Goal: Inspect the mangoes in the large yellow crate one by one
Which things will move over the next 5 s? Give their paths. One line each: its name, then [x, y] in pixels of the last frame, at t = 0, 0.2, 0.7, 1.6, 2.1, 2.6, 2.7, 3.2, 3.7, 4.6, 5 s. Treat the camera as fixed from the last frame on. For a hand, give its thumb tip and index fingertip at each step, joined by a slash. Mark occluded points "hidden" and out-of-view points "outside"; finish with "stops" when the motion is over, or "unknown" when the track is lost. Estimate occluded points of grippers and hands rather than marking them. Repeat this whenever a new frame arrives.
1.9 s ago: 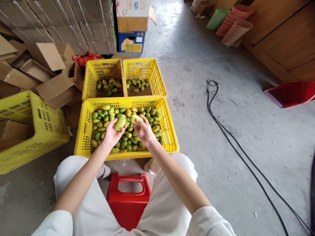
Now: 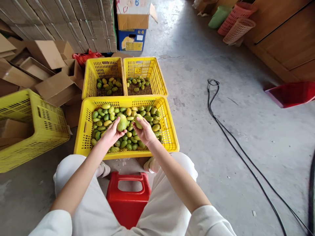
large light green mango: [122, 123] [123, 122] [120, 124] [123, 123] [118, 123] [111, 122] [110, 123] [106, 124] [107, 125] [113, 123] [114, 113]
small light green mango: [139, 122] [139, 121] [138, 123] [138, 118] [129, 121] hidden hidden hidden [130, 127] [139, 123] [135, 117]
left hand: [121, 116]/[124, 119] [120, 116]/[125, 117] [123, 117]/[123, 119] [120, 116]/[120, 117] [115, 115]/[119, 117] [108, 114]/[115, 116] [105, 115]/[113, 117] [102, 118]/[109, 118] [104, 119]/[109, 119] [114, 116]/[114, 116] [113, 111]/[111, 111]
right hand: [135, 116]/[138, 117] [140, 112]/[136, 118] [138, 113]/[135, 119] [139, 115]/[140, 116] [137, 116]/[140, 118] [134, 119]/[135, 124] [131, 124]/[132, 128] [127, 134]/[127, 129] [128, 122]/[128, 123] [135, 118]/[139, 117] [131, 112]/[135, 112]

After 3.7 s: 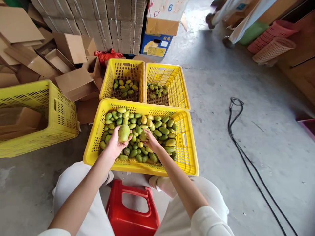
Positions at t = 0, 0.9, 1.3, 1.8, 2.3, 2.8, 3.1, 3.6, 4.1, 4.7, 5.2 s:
large light green mango: [124, 132] [130, 132] [135, 122] [128, 123] [126, 122] [123, 126] [125, 127] [124, 124] [123, 121] [121, 117] [121, 120]
small light green mango: [144, 136] [157, 136] [156, 129] [154, 124] [159, 130] [160, 133] [159, 133] [158, 125] [162, 128] [165, 126] [153, 129]
left hand: [121, 125]/[127, 126] [133, 125]/[133, 124] [135, 119]/[132, 119] [128, 116]/[130, 117] [123, 118]/[126, 119] [124, 116]/[126, 116] [128, 115]/[131, 118] [128, 114]/[127, 115] [121, 115]/[129, 115] [119, 110]/[123, 112] [119, 113]/[124, 115]
right hand: [143, 131]/[142, 131] [155, 130]/[158, 129] [153, 123]/[156, 123] [157, 119]/[158, 120] [160, 119]/[159, 124] [157, 125]/[160, 125] [153, 122]/[159, 123] [158, 117]/[157, 118] [168, 113]/[160, 122] [168, 114]/[164, 120] [151, 123]/[155, 122]

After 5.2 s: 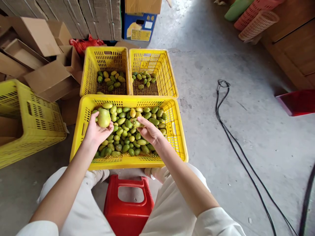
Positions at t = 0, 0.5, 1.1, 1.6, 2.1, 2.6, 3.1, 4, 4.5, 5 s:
large light green mango: [103, 118] [99, 116] [101, 120] [110, 119] [108, 115] [110, 124] [109, 125] hidden hidden hidden
small light green mango: [139, 123] [144, 124] [142, 122] [138, 119] [146, 124] [143, 128] hidden hidden hidden hidden
left hand: [100, 112]/[106, 112] [96, 112]/[103, 111] [101, 108]/[101, 113] [112, 110]/[111, 114] [106, 109]/[106, 110] [114, 115]/[111, 116] [112, 119]/[111, 117] [108, 136]/[108, 134] [104, 156]/[105, 152] [106, 157]/[108, 148]
right hand: [136, 117]/[141, 116] [141, 118]/[147, 116] [138, 113]/[138, 115] [138, 116]/[143, 114] [145, 115]/[148, 114] [140, 122]/[143, 122] unknown

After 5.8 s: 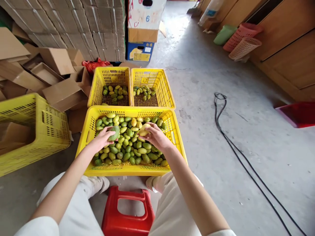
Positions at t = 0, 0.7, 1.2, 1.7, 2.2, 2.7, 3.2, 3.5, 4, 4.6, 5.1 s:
dark green mango: [114, 133] [108, 126] [112, 129] [122, 127] [120, 125] [118, 130] [116, 131] [116, 132] [119, 133] [119, 132] [121, 130]
yellow mango: [144, 130] [149, 123] [149, 123] [145, 127] [146, 124] [146, 124] [152, 123] [146, 122] [146, 124] stops
left hand: [117, 132]/[115, 128] [107, 115]/[110, 120] [111, 121]/[117, 125] [121, 123]/[122, 123] [118, 119]/[122, 120] [122, 123]/[123, 124] [117, 122]/[123, 125] [113, 126]/[121, 125] [125, 126]/[123, 126] [122, 124]/[121, 127] [123, 122]/[124, 126]
right hand: [143, 128]/[148, 124] [152, 117]/[150, 122] [152, 119]/[151, 118] [145, 120]/[144, 120] [147, 119]/[147, 120] [145, 120]/[150, 120] [152, 118]/[147, 119] [148, 117]/[145, 112] [150, 113]/[144, 118] [149, 115]/[143, 116] [148, 115]/[145, 119]

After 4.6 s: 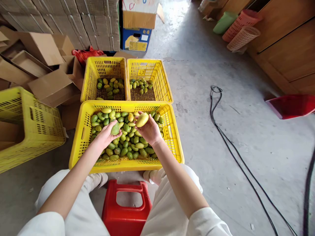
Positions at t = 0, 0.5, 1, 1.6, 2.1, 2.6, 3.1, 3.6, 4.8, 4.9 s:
yellow mango: [142, 119] [142, 120] [141, 121] [137, 121] [141, 121] [141, 119] [144, 117] [147, 125] stops
left hand: [118, 121]/[117, 123] [119, 119]/[120, 122] [117, 117]/[116, 122] [114, 118]/[118, 120] [115, 120]/[119, 120] [113, 120]/[117, 118] [114, 116]/[112, 119] [112, 116]/[117, 117] stops
right hand: [146, 111]/[140, 112] [145, 110]/[142, 114] [144, 112]/[135, 115] [140, 115]/[140, 116] [141, 117]/[142, 115] [142, 115]/[143, 114] [147, 114]/[147, 113] [144, 114]/[146, 118] [145, 112]/[143, 118] [144, 112]/[143, 117]

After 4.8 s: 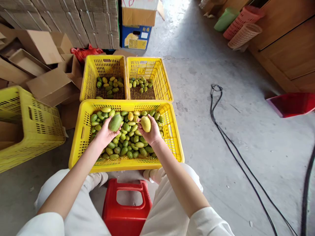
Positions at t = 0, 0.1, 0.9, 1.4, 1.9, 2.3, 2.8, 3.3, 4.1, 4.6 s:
dark green mango: [115, 123] [113, 125] [112, 126] [113, 127] [114, 125] [114, 125] [113, 127] [114, 127] stops
yellow mango: [146, 123] [145, 123] [143, 121] [139, 121] [139, 122] [140, 124] [142, 124] stops
right hand: [144, 111]/[143, 117] [144, 111]/[143, 117] [143, 110]/[141, 117] [140, 110]/[136, 119] [139, 113]/[135, 114] [136, 115]/[138, 116] [141, 111]/[139, 118] [141, 111]/[140, 117] [141, 111]/[142, 118] [142, 113]/[140, 119]

